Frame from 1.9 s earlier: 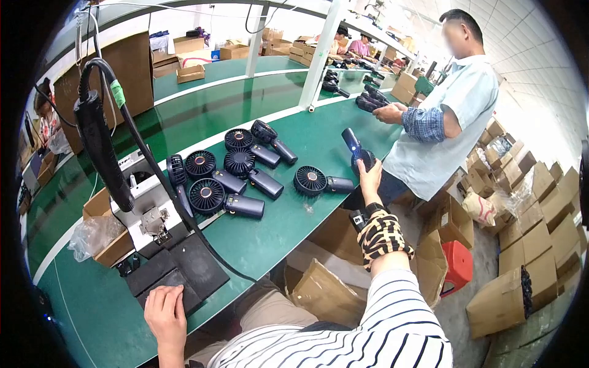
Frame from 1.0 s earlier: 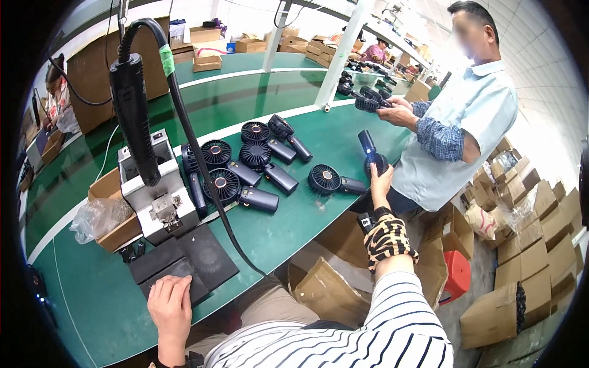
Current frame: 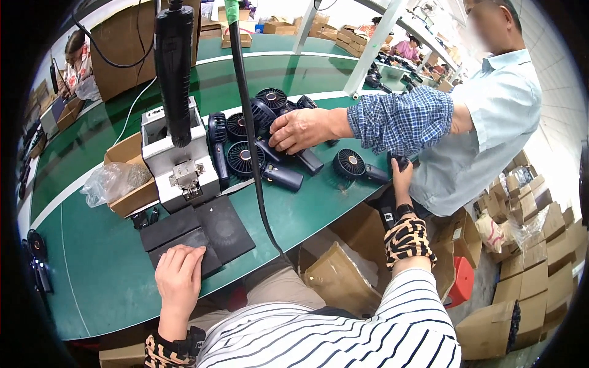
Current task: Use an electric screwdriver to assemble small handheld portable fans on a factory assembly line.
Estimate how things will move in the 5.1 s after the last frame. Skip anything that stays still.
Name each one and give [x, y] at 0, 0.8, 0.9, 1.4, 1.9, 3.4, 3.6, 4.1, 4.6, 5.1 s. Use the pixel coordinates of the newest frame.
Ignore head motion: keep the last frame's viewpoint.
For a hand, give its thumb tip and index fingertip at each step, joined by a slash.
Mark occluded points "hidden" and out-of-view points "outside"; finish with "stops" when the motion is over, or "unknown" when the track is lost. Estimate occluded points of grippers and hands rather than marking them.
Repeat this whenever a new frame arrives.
black electric screwdriver: [175, 74] [175, 74] [175, 74] [175, 74] [175, 74] [175, 74] [175, 74] [175, 74] [139, 90] [181, 109]
navy handheld fan: [358, 167] [380, 180] [302, 220] [164, 264] [142, 265] hidden hidden hidden hidden hidden
navy handheld fan: hidden [260, 133] [260, 133] [260, 133] [260, 133] [275, 121] [249, 149] [193, 199] [201, 234] [204, 232]
left hand: [199, 258]/[199, 251] [222, 277]/[218, 265] [242, 287]/[224, 254] [163, 272]/[165, 252] [154, 269]/[136, 243] [221, 272]/[220, 259] [223, 245]/[208, 209] [217, 248]/[185, 212] [195, 257]/[189, 235] [207, 252]/[193, 223]
right hand: [392, 159]/[407, 159] [361, 199]/[361, 185] [292, 265]/[285, 229] [190, 283]/[178, 259] [175, 282]/[162, 255] [275, 149]/[290, 121] [235, 183]/[256, 145] [208, 224]/[207, 192] [140, 79]/[155, 30] [169, 90]/[170, 81]

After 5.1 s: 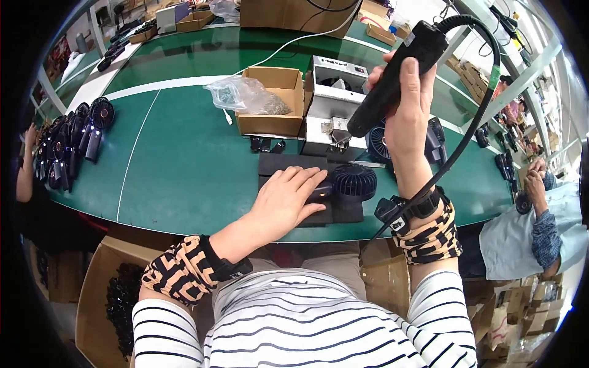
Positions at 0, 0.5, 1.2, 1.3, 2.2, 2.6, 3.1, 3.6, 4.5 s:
black electric screwdriver: [398, 78] [383, 86] [400, 112] [394, 117] [384, 138] [399, 89] [395, 109] [384, 84] [380, 87]
right hand: [413, 62]/[395, 51] [428, 73]/[377, 44] [460, 119]/[391, 58] [449, 124]/[384, 63] [432, 148]/[367, 103] [449, 91]/[401, 41] [445, 115]/[384, 59] [430, 83]/[383, 50] [420, 85]/[379, 43]

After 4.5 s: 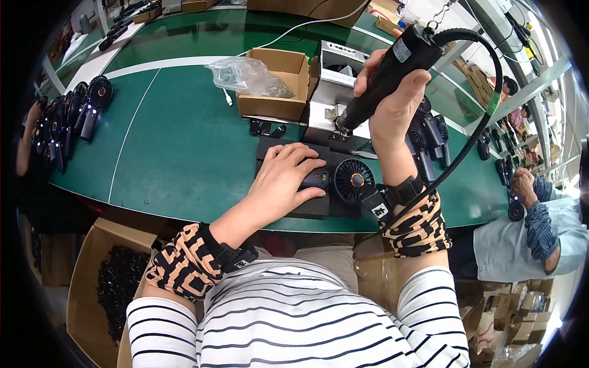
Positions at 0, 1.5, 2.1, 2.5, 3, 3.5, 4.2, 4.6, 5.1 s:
black electric screwdriver: [390, 76] [391, 175] [418, 141] [414, 149] [410, 114] [376, 126] [376, 125] [376, 117] [388, 118]
navy handheld fan: [338, 180] [330, 180] [233, 118] [113, 99] [95, 119] stops
left hand: [318, 193]/[321, 162] [319, 191]/[326, 157] [226, 147]/[218, 130] [118, 117]/[111, 112] [329, 263]/[337, 258] [350, 320]/[353, 317] [346, 313]/[347, 309] [349, 308]/[351, 306] [377, 295]/[378, 290]
right hand: [434, 79]/[392, 32] [437, 217]/[381, 119] [467, 145]/[427, 96] [457, 147]/[427, 106] [438, 106]/[413, 79] [403, 116]/[381, 90] [399, 117]/[378, 100] [391, 104]/[373, 94] [403, 103]/[388, 90]

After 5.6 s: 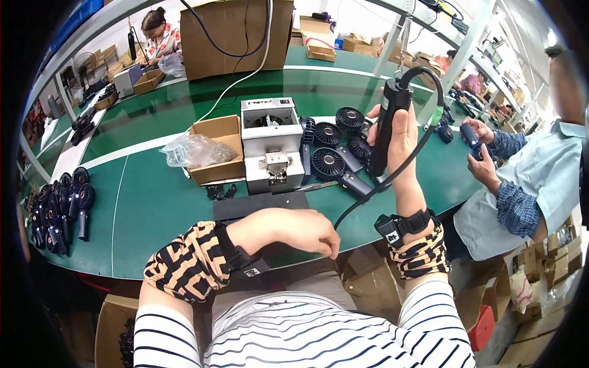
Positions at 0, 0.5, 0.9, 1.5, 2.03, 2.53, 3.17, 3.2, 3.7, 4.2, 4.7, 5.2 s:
black electric screwdriver: [388, 126] [389, 150] [422, 144] [297, 111] [286, 115] [295, 145] [301, 170] [301, 167] [288, 120] [302, 168] [305, 176] [308, 179]
navy handheld fan: [339, 172] [340, 170] [316, 190] [280, 214] [281, 216] [281, 215] [281, 216] [281, 216] [280, 216] [279, 216] [275, 218] [273, 217]
left hand: [328, 251]/[331, 252] [368, 202]/[374, 196] [304, 213]/[314, 204] [267, 237]/[267, 213] [274, 233]/[267, 209] [275, 231]/[269, 207] unknown
right hand: [405, 108]/[385, 99] [414, 138]/[383, 114] [462, 137]/[419, 101] [323, 96]/[291, 71] [313, 100]/[285, 76] [329, 139]/[286, 103] [345, 171]/[288, 139] [342, 168]/[286, 137] [313, 109]/[285, 81] [343, 173]/[289, 122] [346, 181]/[297, 130] [365, 180]/[297, 123]

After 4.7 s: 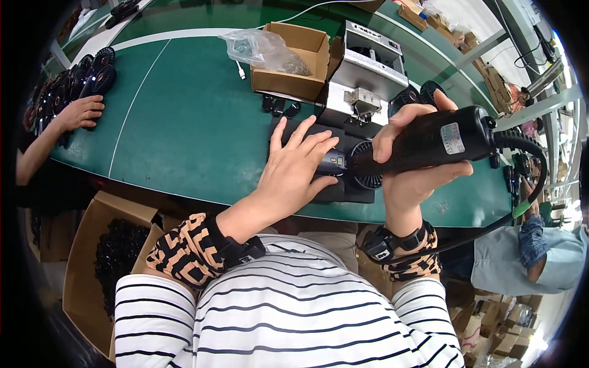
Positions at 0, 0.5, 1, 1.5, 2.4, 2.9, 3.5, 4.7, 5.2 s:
black electric screwdriver: [426, 141] [437, 149] [442, 146] [437, 146] [426, 184] [456, 154] [439, 155] [480, 172] [482, 170]
navy handheld fan: [349, 164] [351, 164] [350, 164] [349, 165] [348, 159] [317, 115] [127, 73] [97, 90] [97, 90]
navy handheld fan: hidden hidden hidden hidden hidden hidden hidden [390, 88] [404, 109]
left hand: [330, 178]/[337, 147] [337, 178]/[335, 173] [337, 181]/[337, 174] [327, 172]/[333, 143] [328, 178]/[339, 144] [305, 150]/[295, 122] [132, 89]/[125, 86] [377, 142]/[381, 133] [400, 148]/[406, 141]
right hand: [479, 175]/[427, 86] [502, 189]/[443, 81] [509, 184]/[453, 79] [496, 189]/[444, 84] [466, 226]/[432, 123] [516, 182]/[470, 100] [492, 171]/[456, 112] [508, 190]/[487, 139] [513, 190]/[492, 135]

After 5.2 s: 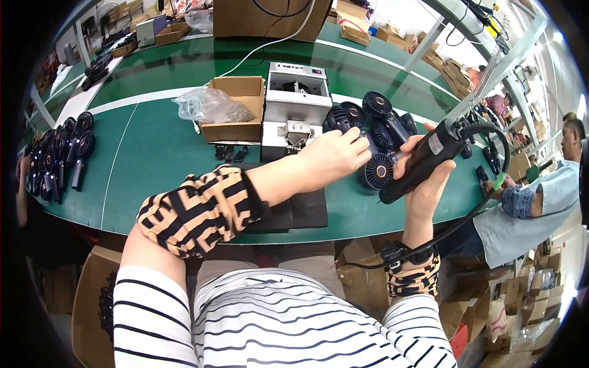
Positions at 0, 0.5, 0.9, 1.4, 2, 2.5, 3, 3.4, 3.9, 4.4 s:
black electric screwdriver: [423, 160] [389, 119] [324, 83] [328, 109] [325, 150] [337, 85] [331, 105] [324, 87] [328, 88] [323, 98]
navy handheld fan: [342, 127] [291, 190] [300, 191] stops
left hand: [346, 164]/[349, 156] [259, 194]/[252, 174] [280, 206]/[276, 176] [282, 205]/[282, 178] stops
right hand: [460, 167]/[429, 122] [433, 116]/[384, 73] [357, 75]/[323, 39] [367, 110]/[319, 61] [369, 165]/[309, 111] [377, 88]/[337, 40] [370, 105]/[327, 55] [356, 83]/[329, 43] [364, 90]/[331, 42] [360, 95]/[324, 52]

